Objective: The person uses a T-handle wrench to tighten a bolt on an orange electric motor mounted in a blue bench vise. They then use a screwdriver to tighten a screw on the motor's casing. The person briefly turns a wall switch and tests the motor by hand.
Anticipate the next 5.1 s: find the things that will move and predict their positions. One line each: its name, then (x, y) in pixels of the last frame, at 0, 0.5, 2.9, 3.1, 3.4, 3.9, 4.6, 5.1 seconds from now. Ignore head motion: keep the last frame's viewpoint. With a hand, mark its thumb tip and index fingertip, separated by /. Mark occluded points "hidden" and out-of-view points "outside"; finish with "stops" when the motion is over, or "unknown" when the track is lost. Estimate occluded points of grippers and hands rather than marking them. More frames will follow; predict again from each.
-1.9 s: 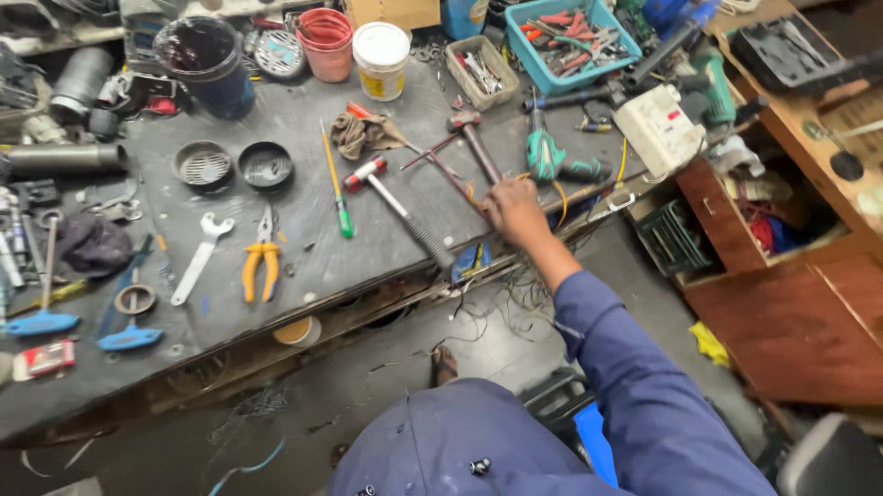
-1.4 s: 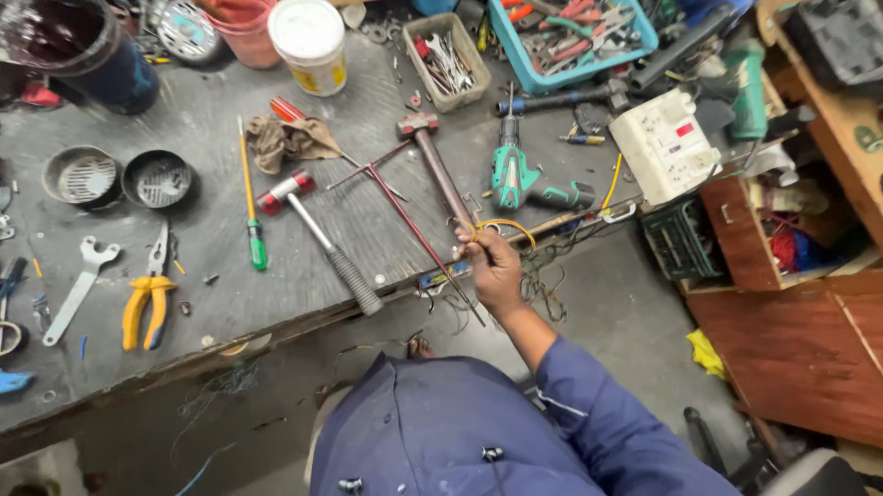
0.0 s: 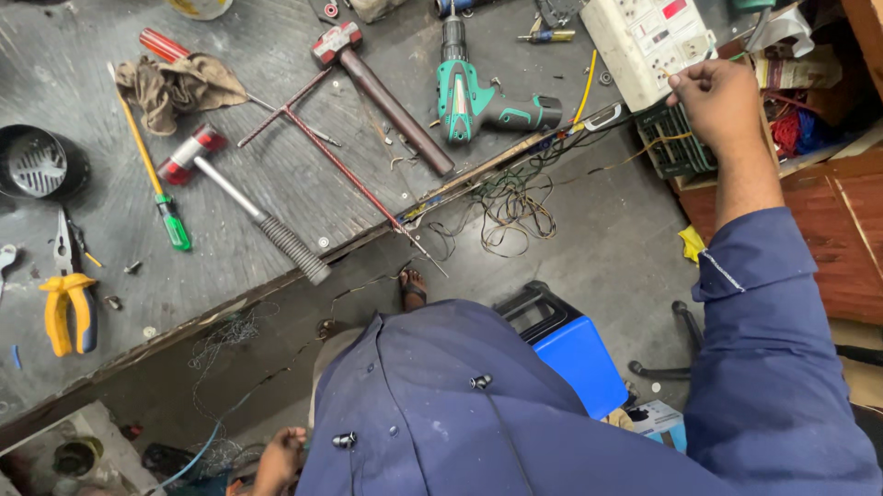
left hand: (307, 416)/(317, 411) (304, 417)/(314, 409) (275, 402)/(289, 398) (274, 406)/(288, 402) (284, 402)/(292, 400) (261, 396)/(261, 391) outside/(179, 471) (171, 493)/(176, 476)
right hand: (670, 72)/(671, 77) (678, 61)/(685, 62) unknown

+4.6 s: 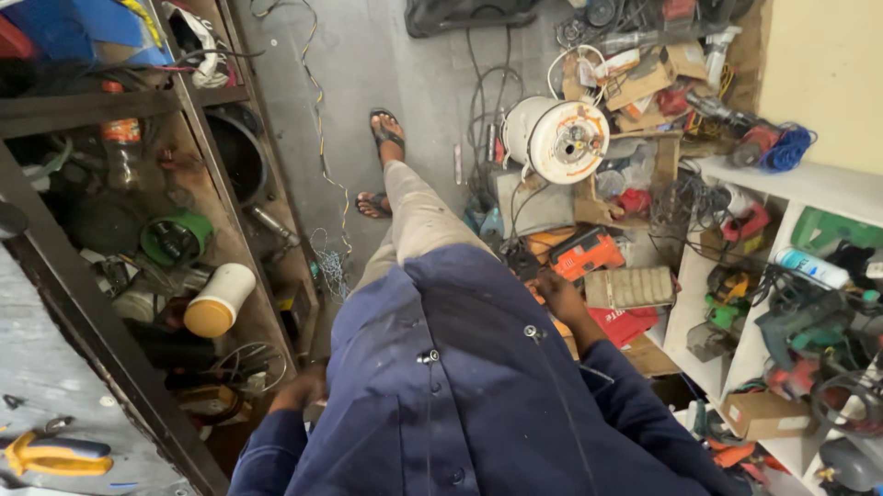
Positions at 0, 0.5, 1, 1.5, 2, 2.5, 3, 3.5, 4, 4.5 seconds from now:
blue power cord: hidden (328, 342) (328, 342) (328, 342) (378, 452) (359, 461) (386, 445) outside outside outside
left hand: (354, 376)/(343, 358) (353, 370)/(348, 361) (320, 337)/(323, 334) (368, 327)/(353, 316) (325, 435)/(318, 427) (303, 439)/(305, 399) (353, 411)/(342, 406) outside outside outside
right hand: (521, 272)/(523, 267) (530, 270)/(531, 267) (498, 198)/(494, 182) (332, 150)/(327, 128) (313, 312)/(301, 294) (319, 365)/(320, 361) (342, 357)/(309, 375) outside outside outside

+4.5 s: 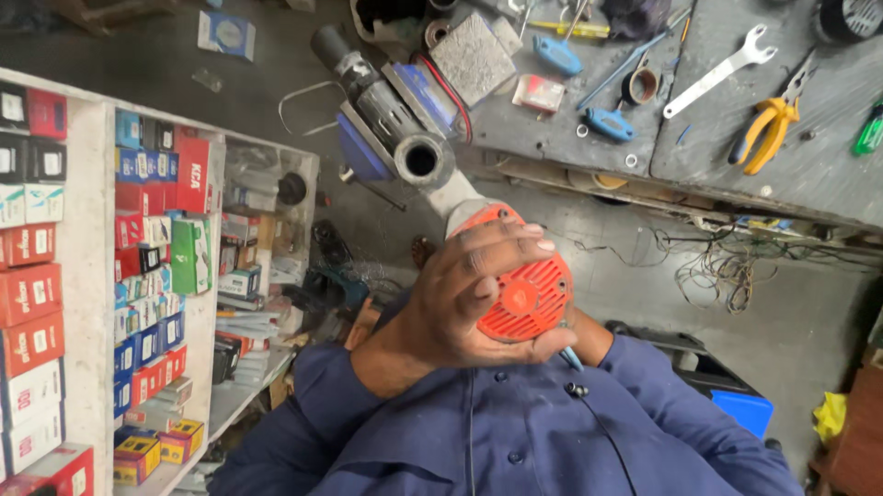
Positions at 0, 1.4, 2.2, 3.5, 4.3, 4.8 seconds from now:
orange and grey electric hammer drill: (476, 223) (474, 231) (473, 224) (471, 219) (454, 211) (464, 215)
blue power cord: (571, 358) (567, 340) (571, 339) (582, 336) (548, 341) (569, 335)
left hand: (569, 346)/(492, 278) (567, 345)/(507, 254) (432, 282)/(419, 254) (379, 261)/(395, 203) (384, 236)/(367, 197) (388, 198)/(418, 206)
right hand: (537, 285)/(490, 251) (523, 281)/(495, 231) (507, 281)/(493, 232) (482, 282)/(485, 239) (502, 298)/(510, 276) (488, 284)/(485, 256)

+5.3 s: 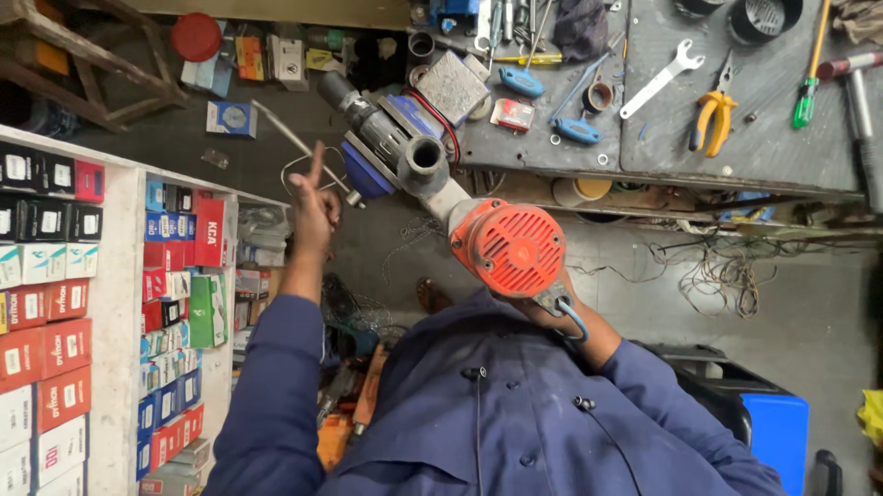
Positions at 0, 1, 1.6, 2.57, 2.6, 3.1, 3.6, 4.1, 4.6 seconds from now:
orange and grey electric hammer drill: (469, 218) (444, 227) (451, 228) (446, 208) (448, 206) (452, 205) (461, 206) (470, 207) (497, 193)
steel vise handle: (301, 147) (369, 214) (369, 214) (328, 177) (316, 163) (363, 208) (301, 157) (392, 230) (400, 225)
blue power cord: (577, 324) (523, 372) (507, 357) hidden hidden hidden hidden hidden hidden
left hand: (298, 183)/(334, 166) (448, 271)/(459, 263) (440, 310)/(467, 250) (298, 155)/(326, 145) (280, 137)/(312, 132) (404, 215)/(415, 189) (235, 101)/(270, 137) (455, 275)/(439, 266) (513, 287)/(525, 269)
right hand: (480, 274)/(473, 240) (515, 312)/(501, 293) (583, 253)/(532, 269) (504, 287)/(504, 268) (502, 287)/(503, 269) (503, 291)/(503, 274) (501, 306)/(499, 267) stops

